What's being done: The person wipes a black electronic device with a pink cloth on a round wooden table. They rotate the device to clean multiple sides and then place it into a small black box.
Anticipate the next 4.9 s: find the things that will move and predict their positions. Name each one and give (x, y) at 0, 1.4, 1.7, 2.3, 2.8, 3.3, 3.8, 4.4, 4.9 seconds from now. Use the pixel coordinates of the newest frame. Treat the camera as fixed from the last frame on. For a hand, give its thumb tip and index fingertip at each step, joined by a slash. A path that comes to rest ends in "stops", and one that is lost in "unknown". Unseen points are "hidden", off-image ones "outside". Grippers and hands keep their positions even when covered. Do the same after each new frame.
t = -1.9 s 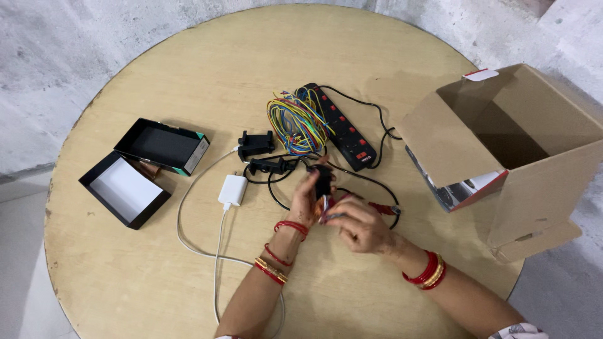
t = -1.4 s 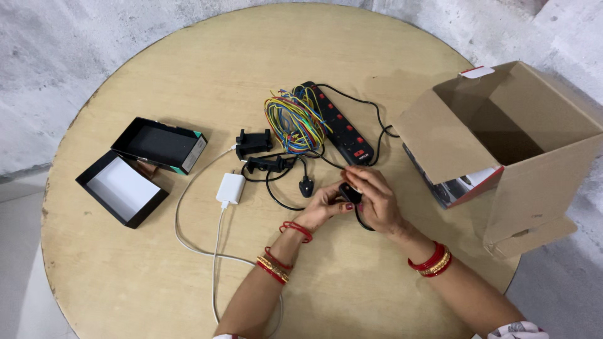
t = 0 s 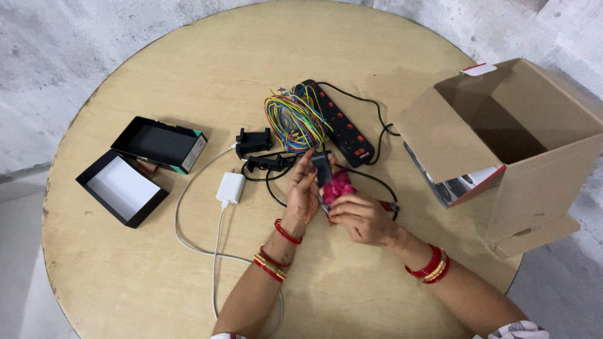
pink patterned cloth: (337, 187) (351, 170) (336, 182) (354, 180) (351, 188) (350, 168) (341, 193) (339, 195) (352, 169)
black L-shaped plastic mount: (322, 170) (329, 192) (324, 181) (329, 187) (334, 202) (325, 197) (329, 181) (331, 179) (332, 199)
left hand: (314, 170)/(314, 149) (323, 170)/(342, 162) (311, 168)/(328, 157) (330, 181)/(338, 173) (339, 188)/(345, 186) (321, 175)/(337, 169) (317, 173)/(329, 165) (318, 171)/(333, 174) (331, 183)/(342, 192)
right hand: (339, 217)/(330, 217) (340, 197)/(328, 180) (334, 215)/(319, 201) (365, 190)/(358, 183) (344, 203)/(350, 182) (344, 202)/(329, 184) (342, 217)/(331, 212) (344, 224)/(338, 228) (350, 202)/(336, 188)

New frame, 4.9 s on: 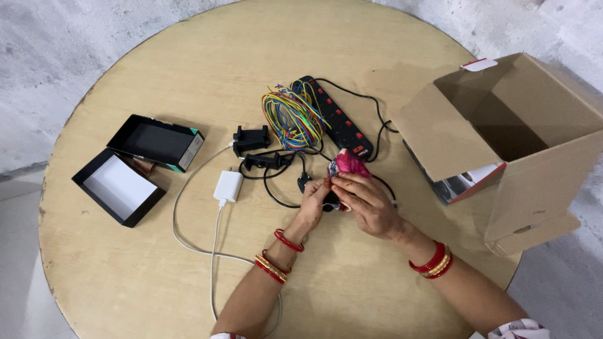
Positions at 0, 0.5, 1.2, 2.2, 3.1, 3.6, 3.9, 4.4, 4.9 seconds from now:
pink patterned cloth: (350, 166) (358, 164) (355, 166) (354, 191) (350, 193) (338, 192) (337, 205) (333, 204) (349, 185)
black L-shaped plastic mount: (331, 197) (333, 192) (332, 188) (336, 174) (328, 175) (334, 190) (328, 183) stops
left hand: (329, 180)/(340, 189) (321, 173)/(341, 181) (321, 168)/(343, 178) (325, 179)/(324, 157) (327, 180)/(326, 161) (334, 180)/(330, 164) (324, 178)/(319, 161) (324, 179)/(324, 159) (320, 175)/(331, 161)
right hand: (348, 199)/(334, 186) (370, 177)/(362, 157) (364, 177)/(361, 157) (339, 211)/(329, 206) (343, 207)/(330, 200) (348, 190)/(341, 184) (340, 204)/(332, 199) (339, 207)/(336, 201) (342, 198)/(331, 180)

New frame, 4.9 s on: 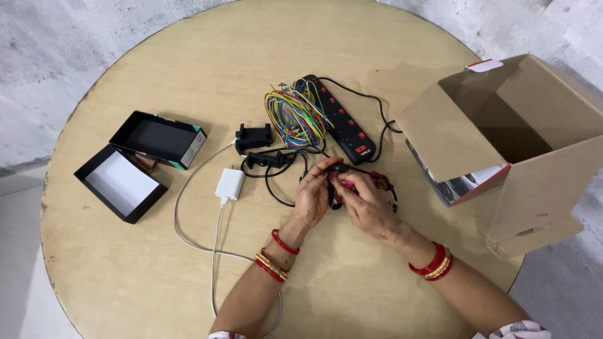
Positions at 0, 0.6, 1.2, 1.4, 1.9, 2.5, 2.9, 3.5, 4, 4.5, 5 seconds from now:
pink patterned cloth: (353, 185) (354, 185) (374, 165) (377, 166) (368, 165) (374, 171) (370, 175) (377, 173) (372, 174) (352, 191) (327, 204)
black L-shaped plastic mount: (334, 185) (339, 181) (339, 184) (338, 185) (340, 186) (348, 202) (335, 177) (351, 202) (341, 209) (282, 184) (232, 181)
left hand: (323, 174)/(335, 160) (330, 175)/(336, 157) (345, 190)/(332, 156) (345, 190)/(331, 155) (341, 185)/(329, 154) (340, 186)/(340, 170) (319, 175)/(324, 151) (334, 184)/(340, 165) (342, 184)/(345, 164) (307, 164)/(309, 142) (296, 171)/(286, 137)
right hand: (346, 198)/(335, 179) (347, 199)/(335, 179) (352, 190)/(342, 176) (351, 188)/(342, 173) (384, 169)/(379, 149) (348, 188)/(338, 173) (342, 198)/(333, 188) (352, 185)/(342, 169) (353, 186)/(342, 171) (341, 204)/(327, 194) (311, 188)/(309, 165)

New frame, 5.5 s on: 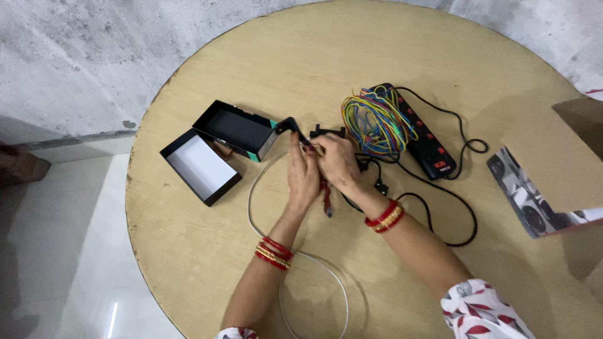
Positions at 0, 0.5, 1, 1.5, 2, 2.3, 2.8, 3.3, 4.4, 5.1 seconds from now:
pink patterned cloth: (324, 188) (310, 177) (309, 183) (346, 170) (354, 171) (337, 167) (334, 179) (328, 189) (336, 187) (358, 165)
black L-shaped plastic mount: (291, 130) (269, 135) (262, 141) (215, 127) stops
black phone holder clamp: (328, 138) (328, 138) (328, 138) (338, 153) (329, 145) (332, 156) (340, 163) (336, 175) (335, 167) (357, 184)
left hand: (310, 151)/(293, 135) (287, 144)/(274, 132) (287, 148)/(275, 135) (333, 168)/(336, 157) (311, 151)/(316, 142) (326, 163)/(324, 153) (298, 168)/(329, 167) (309, 178)/(323, 171) (314, 179)/(314, 173) (336, 196)/(337, 172)
right hand: (313, 148)/(313, 143) (288, 139)/(290, 135) (294, 146)/(294, 141) (331, 134)/(338, 126) (342, 140)/(348, 134) (345, 151)/(344, 127) (323, 207)/(314, 188) (328, 208)/(328, 197) (337, 215)/(330, 211) (347, 189)/(332, 181)

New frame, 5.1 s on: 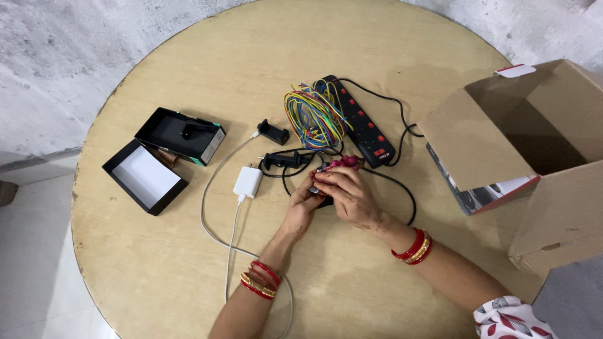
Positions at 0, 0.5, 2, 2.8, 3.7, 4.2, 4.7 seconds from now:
pink patterned cloth: (341, 165) (338, 174) (338, 166) (328, 170) (322, 183) (332, 175) (341, 167)
black phone holder clamp: (323, 196) (319, 177) (305, 181) (320, 195) (307, 178) (296, 172) (305, 176)
left hand: (322, 196)/(323, 171) (321, 195)/(309, 161) (295, 178)/(299, 163) (314, 185)/(319, 177) (297, 178)/(303, 173) (300, 179)/(295, 168) (301, 181)/(294, 161)
right hand: (331, 189)/(315, 182) (355, 171)/(341, 154) (336, 186)/(321, 183) (344, 181)/(335, 160) (330, 205)/(310, 200) (326, 203)/(312, 197) (337, 190)/(327, 189)

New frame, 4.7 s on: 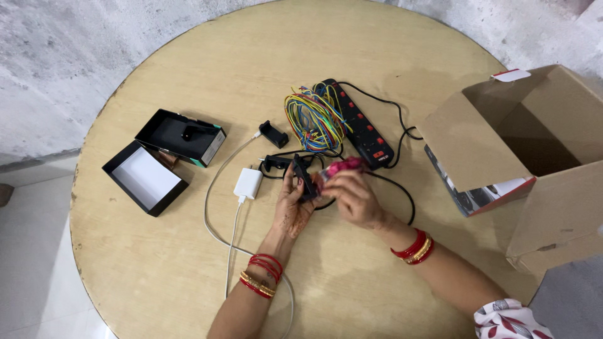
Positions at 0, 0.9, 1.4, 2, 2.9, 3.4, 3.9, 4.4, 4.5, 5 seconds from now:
pink patterned cloth: (340, 169) (337, 171) (336, 187) (341, 176) (341, 179) (337, 171) (337, 177) (334, 182) (331, 184) (326, 182)
black phone holder clamp: (304, 179) (322, 194) (322, 198) (328, 192) (320, 184) (318, 195) (308, 177) (309, 181) (312, 183) (316, 189)
left hand: (301, 184)/(294, 164) (324, 198)/(323, 170) (336, 205)/(325, 185) (335, 202)/(320, 185) (315, 187)/(312, 163) (320, 192)/(319, 172) (309, 185)/(300, 161) (301, 179)/(306, 163) (304, 180)/(309, 166) (308, 184)/(314, 167)
right hand: (337, 193)/(326, 191) (348, 175)/(342, 158) (335, 193)/(333, 181) (343, 178)/(337, 168) (348, 173)/(343, 160) (329, 197)/(316, 192) (335, 193)/(322, 191) (343, 188)/(329, 180) (339, 188)/(328, 173) (330, 190)/(319, 176)

